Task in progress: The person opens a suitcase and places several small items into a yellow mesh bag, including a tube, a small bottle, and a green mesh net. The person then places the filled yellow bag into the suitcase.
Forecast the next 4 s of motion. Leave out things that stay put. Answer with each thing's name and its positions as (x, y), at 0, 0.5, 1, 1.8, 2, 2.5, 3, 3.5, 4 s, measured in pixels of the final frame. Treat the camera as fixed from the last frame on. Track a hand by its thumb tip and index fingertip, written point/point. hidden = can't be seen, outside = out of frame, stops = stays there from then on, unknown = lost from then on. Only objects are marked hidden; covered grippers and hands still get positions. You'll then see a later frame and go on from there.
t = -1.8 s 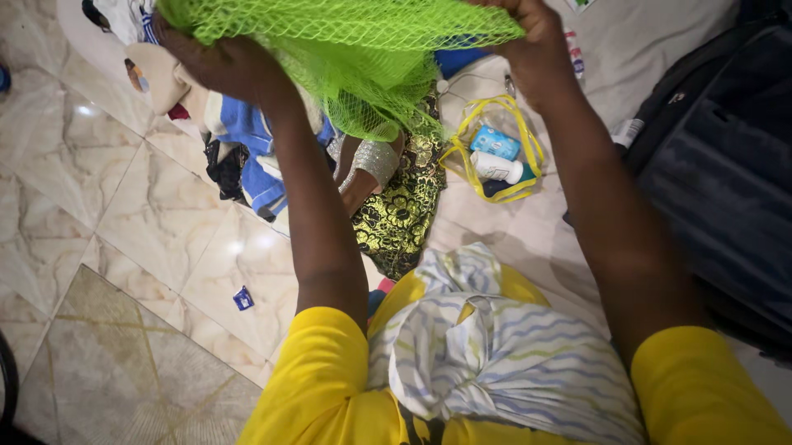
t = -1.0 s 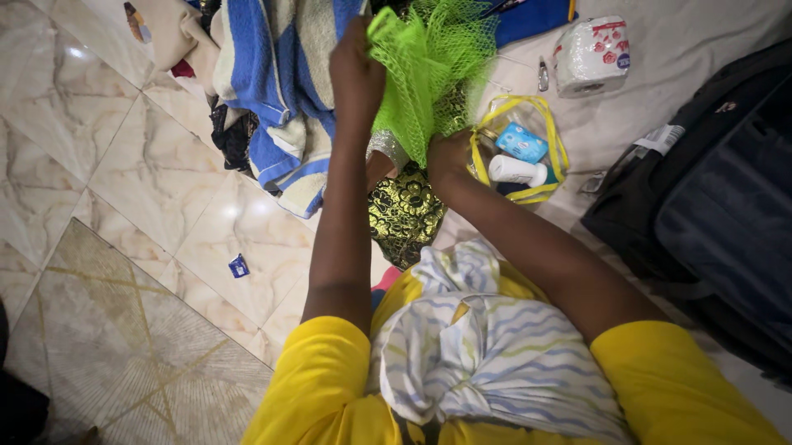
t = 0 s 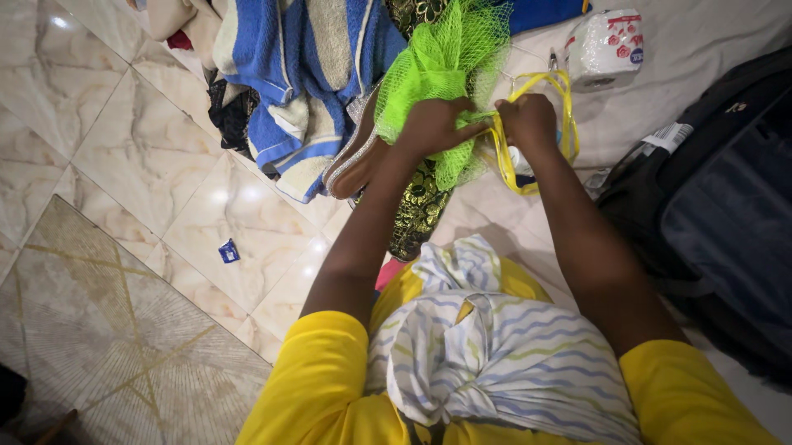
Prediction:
green mesh net: (445, 74) (454, 78) (455, 80) (458, 82) (458, 83) (461, 84) (458, 82) (458, 79) (454, 75)
left hand: (472, 128)/(469, 112) (489, 116)/(484, 120) (493, 109)/(485, 111) (491, 120)/(483, 117) (490, 124)/(485, 124) (493, 117)/(487, 119) (490, 120)/(486, 114) (498, 101)/(487, 107) (504, 94)/(488, 107)
right hand: (496, 103)/(506, 124) (499, 110)/(504, 130) (498, 114)/(500, 126) (502, 121)/(500, 119) (502, 120)/(499, 119) (502, 119)/(500, 117) (501, 123)/(500, 120) (493, 127)/(502, 128) (497, 134)/(505, 136)

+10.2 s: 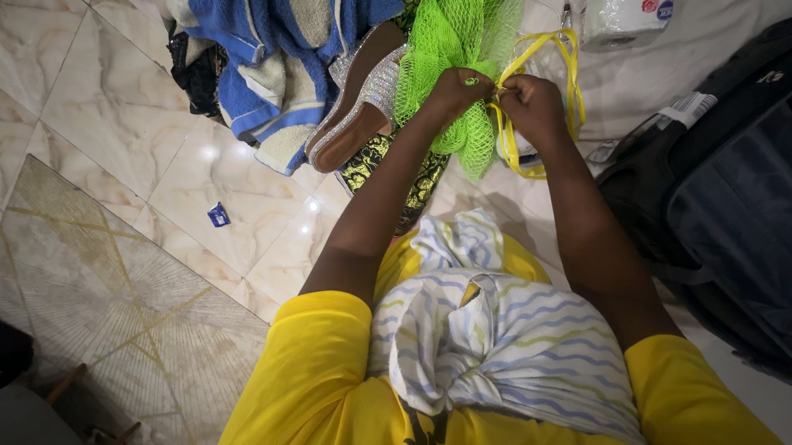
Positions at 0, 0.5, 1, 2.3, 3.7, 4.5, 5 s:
left hand: (491, 87)/(491, 86) (492, 85)/(487, 84) (492, 88)/(490, 86) (495, 82)/(490, 82) (501, 75)/(493, 70) (499, 57)/(482, 80) (488, 69)/(467, 84)
right hand: (502, 95)/(499, 88) (501, 90)/(497, 90) (502, 93)/(496, 92) (508, 90)/(506, 95) (502, 93)/(504, 87) (489, 118)/(499, 126) (497, 108)/(504, 111)

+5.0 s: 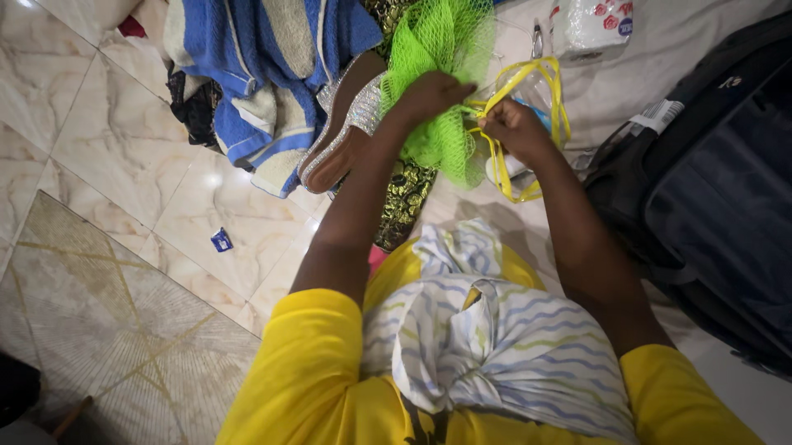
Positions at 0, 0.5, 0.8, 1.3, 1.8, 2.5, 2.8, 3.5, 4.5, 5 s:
green mesh net: (439, 72) (441, 83) (457, 62) outside (513, 114) (513, 126) (505, 118) (498, 105) (487, 112) (490, 121)
clear pouch with yellow trim: (523, 129) (521, 121) (515, 115) (501, 107) (508, 114) (507, 116) (511, 113) (512, 107) (499, 107) (503, 116)
small white bottle: (510, 168) (510, 168) (510, 168) (510, 168) (510, 168) (510, 168) (510, 168) (510, 168) (484, 159) (491, 150)
left hand: (472, 87)/(453, 102) (427, 44)/(417, 52) (457, 21)/outside (431, 11)/outside (480, 118)/(495, 111) (500, 127)/(493, 113) (512, 109)/(498, 99) (484, 107)/(483, 105) (467, 122)/(456, 92) (490, 81)/(497, 67)
right hand: (482, 123)/(489, 126) (496, 119)/(495, 117) (515, 114)/(514, 109) (537, 126)/(544, 116) (547, 111)/(544, 86) (550, 112)/(549, 90) (491, 160)/(505, 132) (500, 121)/(498, 100) (479, 176)/(477, 140) (496, 164)/(498, 151)

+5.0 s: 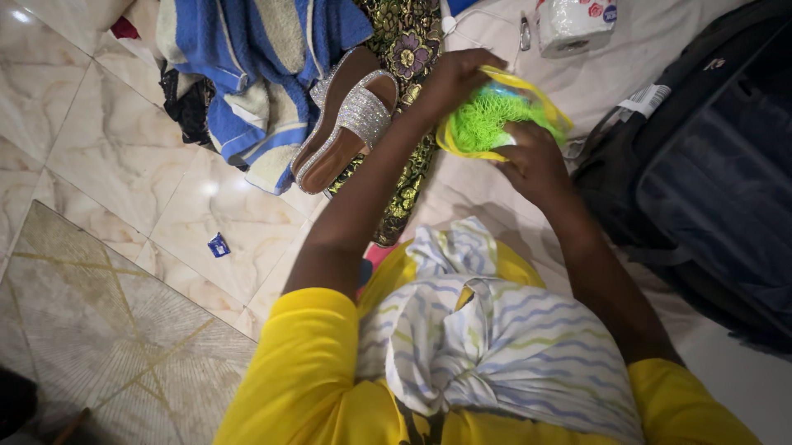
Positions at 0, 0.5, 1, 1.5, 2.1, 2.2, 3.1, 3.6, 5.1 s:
green mesh net: (489, 121) (481, 139) (481, 169) (495, 147) (465, 156) (463, 156) (478, 130) (487, 130) (498, 152)
clear pouch with yellow trim: (501, 116) (489, 144) (496, 160) (500, 141) (487, 142) (488, 141) (496, 136) (497, 136) (489, 154)
small white bottle: (491, 150) (499, 141) hidden hidden hidden hidden (519, 136) stops
left hand: (488, 81)/(495, 68) (459, 142)/(472, 109) (489, 137)/(493, 128) (486, 150)/(495, 121) (477, 132)/(481, 113) (470, 138)/(477, 115) (480, 109)/(473, 106) (479, 102)/(472, 100) (465, 154)/(467, 151)
right hand: (495, 164)/(497, 152) (505, 161)/(507, 143) (494, 178)/(491, 158) (505, 148)/(516, 135) (498, 152)/(478, 131) (487, 149)/(473, 135) (462, 166)/(468, 149) (476, 181)/(478, 163) (511, 172)/(515, 153)

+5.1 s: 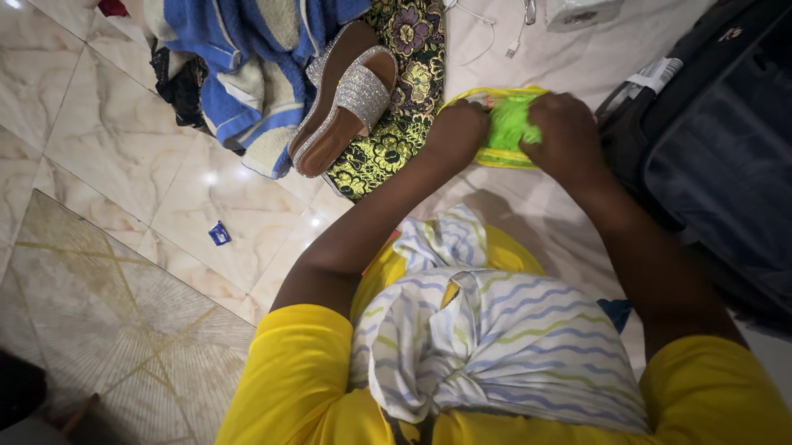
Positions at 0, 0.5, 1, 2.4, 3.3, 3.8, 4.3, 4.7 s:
green mesh net: (511, 124) (510, 124) (499, 126) (522, 160) (529, 142) stops
clear pouch with yellow trim: (501, 126) (493, 125) (498, 122) (487, 140) (494, 133) (499, 138) (495, 133) (484, 113)
small white bottle: (532, 104) (532, 104) (532, 104) (538, 130) (511, 120) (480, 117) (472, 117) hidden
left hand: (476, 128)/(477, 124) (475, 125)/(480, 112) (474, 116)/(474, 107) (487, 157)/(488, 154) (513, 148)/(489, 89) (512, 146)/(520, 130) (527, 142)/(523, 127) (498, 118)/(502, 84)
right hand: (524, 146)/(530, 125) (516, 151)/(507, 142) (499, 170)/(489, 156) (527, 142)/(542, 122) (519, 159)/(548, 119) (536, 157)/(542, 137) (545, 140)/(539, 137) (543, 141)/(542, 104)

